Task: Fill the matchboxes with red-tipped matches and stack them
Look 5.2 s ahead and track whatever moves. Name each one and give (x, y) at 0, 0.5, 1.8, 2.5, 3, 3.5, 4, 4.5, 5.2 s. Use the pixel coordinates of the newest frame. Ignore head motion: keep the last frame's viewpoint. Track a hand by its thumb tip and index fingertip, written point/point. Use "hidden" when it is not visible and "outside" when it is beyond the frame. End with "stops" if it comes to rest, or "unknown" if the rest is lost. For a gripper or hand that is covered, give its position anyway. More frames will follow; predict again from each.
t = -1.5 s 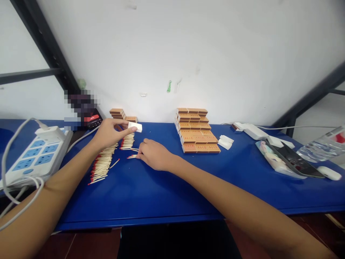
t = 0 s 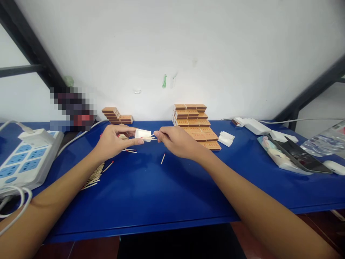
white matchbox tray: (143, 135) (146, 137) (146, 136) (147, 137) (148, 139) (148, 140) (148, 137) (148, 136) (150, 141)
left hand: (144, 140)/(141, 133) (147, 144)/(146, 134) (147, 146)/(145, 134) (147, 146)/(145, 134) (148, 148)/(147, 134) (148, 148)/(146, 135) (149, 146)/(146, 134) (148, 144)/(146, 133) (149, 150)/(150, 135)
right hand: (155, 132)/(161, 144) (152, 134)/(160, 147) (152, 145)/(156, 133) (159, 132)/(161, 137) (152, 138)/(151, 138) (155, 141)/(153, 145) (156, 138)/(157, 140) (155, 135)/(157, 136) (154, 142)/(155, 145)

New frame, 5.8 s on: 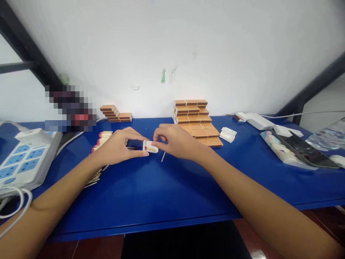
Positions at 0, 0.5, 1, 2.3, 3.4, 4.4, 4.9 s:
white matchbox tray: (150, 147) (145, 145) (148, 145) (130, 129) (127, 129) (128, 132) (130, 133)
red-tipped match: (163, 156) (159, 155) (146, 137) hidden hidden hidden hidden
left hand: (149, 154)/(150, 142) (144, 152)/(144, 144) (148, 153)/(148, 143) (130, 134)/(128, 131) (129, 134)/(127, 130) (129, 137)/(127, 131) (129, 139)/(127, 133)
right hand: (155, 143)/(158, 144) (160, 155)/(162, 157) (147, 135)/(148, 136) (117, 163)/(110, 162) (134, 151)/(134, 151) (137, 149)/(139, 151) (136, 152)/(137, 150)

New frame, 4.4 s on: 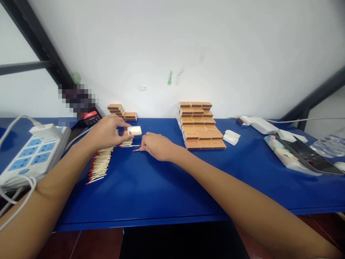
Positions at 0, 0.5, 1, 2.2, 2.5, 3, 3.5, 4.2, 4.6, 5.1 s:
white matchbox tray: (134, 131) (135, 132) (135, 132) (133, 128) (134, 128) (133, 128) (133, 127) (131, 127) (133, 129) (143, 135)
small bunch of red-tipped matches: (137, 149) (137, 149) (139, 148) hidden hidden hidden hidden hidden (131, 147) (144, 133)
left hand: (135, 136)/(132, 130) (135, 138)/(133, 131) (135, 137)/(133, 131) (133, 132)/(131, 128) (134, 134)/(132, 129) (135, 133)/(131, 128) (132, 132)/(131, 127) (133, 132)/(129, 128) (133, 134)/(131, 129) (143, 141)/(141, 134)
right hand: (142, 147)/(144, 149) (141, 150)/(141, 148) (143, 148)/(145, 146) (133, 145)/(138, 145) (139, 142)/(135, 147) (132, 148)/(133, 151) (124, 147)/(128, 148) (127, 148)/(131, 144) (135, 146)/(139, 146) (144, 132)/(146, 132)

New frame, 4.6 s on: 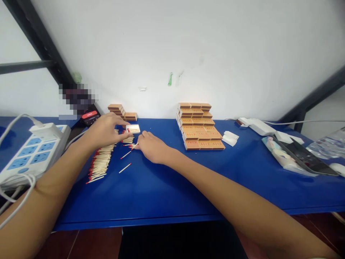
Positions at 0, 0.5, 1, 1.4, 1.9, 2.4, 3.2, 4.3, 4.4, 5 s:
white matchbox tray: (133, 129) (143, 135) (142, 134) (142, 134) (143, 136) (141, 133) (135, 127) (135, 129) (135, 129) (140, 133)
small bunch of red-tipped matches: (131, 147) (144, 133) (142, 135) (142, 134) (143, 136) (141, 134) hidden hidden hidden hidden
small bunch of red-tipped matches: hidden hidden hidden hidden hidden hidden (133, 145) (142, 139) (141, 141) (141, 131)
left hand: (133, 134)/(131, 129) (143, 141)/(142, 134) (143, 141)/(141, 134) (142, 140)/(141, 134) (143, 141)/(142, 135) (140, 138)/(139, 132) (136, 132)/(133, 128) (136, 133)/(133, 128) (136, 133)/(133, 128) (139, 139)/(137, 133)
right hand: (135, 146)/(139, 146) (145, 132)/(146, 132) (145, 133)/(146, 134) (145, 133)/(146, 135) (146, 134)/(143, 137) (145, 132)/(146, 134) (134, 146)/(139, 144) (143, 138)/(147, 140) (142, 140)/(146, 141) (146, 130)/(146, 132)

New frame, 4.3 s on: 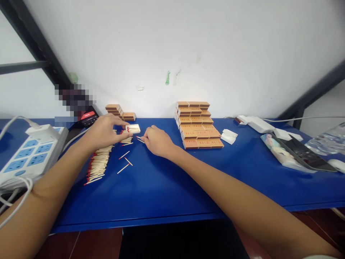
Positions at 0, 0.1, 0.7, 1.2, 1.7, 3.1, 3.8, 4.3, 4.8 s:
white matchbox tray: (133, 129) (133, 129) (138, 133) (129, 125) (130, 126) (134, 130) stops
red-tipped match: (123, 169) (123, 169) (123, 169) (123, 169) (123, 169) (123, 169) (125, 169) (128, 163) (129, 159)
small bunch of red-tipped matches: (141, 139) (140, 141) (139, 131) hidden hidden hidden hidden hidden hidden
right hand: (142, 138)/(145, 140) (140, 140)/(145, 141) (144, 130)/(144, 132) (134, 141)/(135, 141) (128, 148)/(129, 150) (125, 161)/(132, 162) (129, 163)/(125, 169) (122, 169)/(132, 170) (133, 158)/(135, 154)

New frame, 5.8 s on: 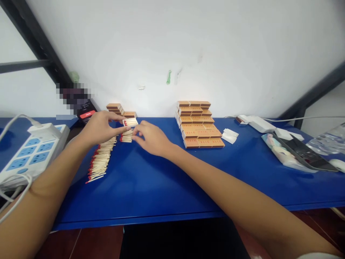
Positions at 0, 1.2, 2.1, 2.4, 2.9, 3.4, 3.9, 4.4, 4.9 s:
white matchbox tray: (130, 123) (132, 125) (133, 127) (134, 130) (140, 134) (139, 130) (140, 131) (134, 125) (134, 127)
small bunch of red-tipped matches: (126, 140) (129, 149) (130, 150) (137, 135) (141, 132) (140, 129) (140, 131) (133, 126) (134, 128)
left hand: (131, 128)/(126, 124) (131, 129)/(128, 125) (132, 131)/(129, 126) (134, 134)/(132, 129) (140, 139)/(139, 132) (138, 136)/(138, 131) (139, 137)/(139, 130) (136, 129)/(130, 124) (136, 131)/(131, 126)
right hand: (133, 135)/(135, 136) (133, 148)/(136, 145) (136, 149)/(137, 147) (144, 134)/(145, 136) (143, 129)/(145, 131) (143, 126)/(148, 128) (142, 125)/(146, 127) (134, 152)/(138, 153) (133, 149)/(136, 149)

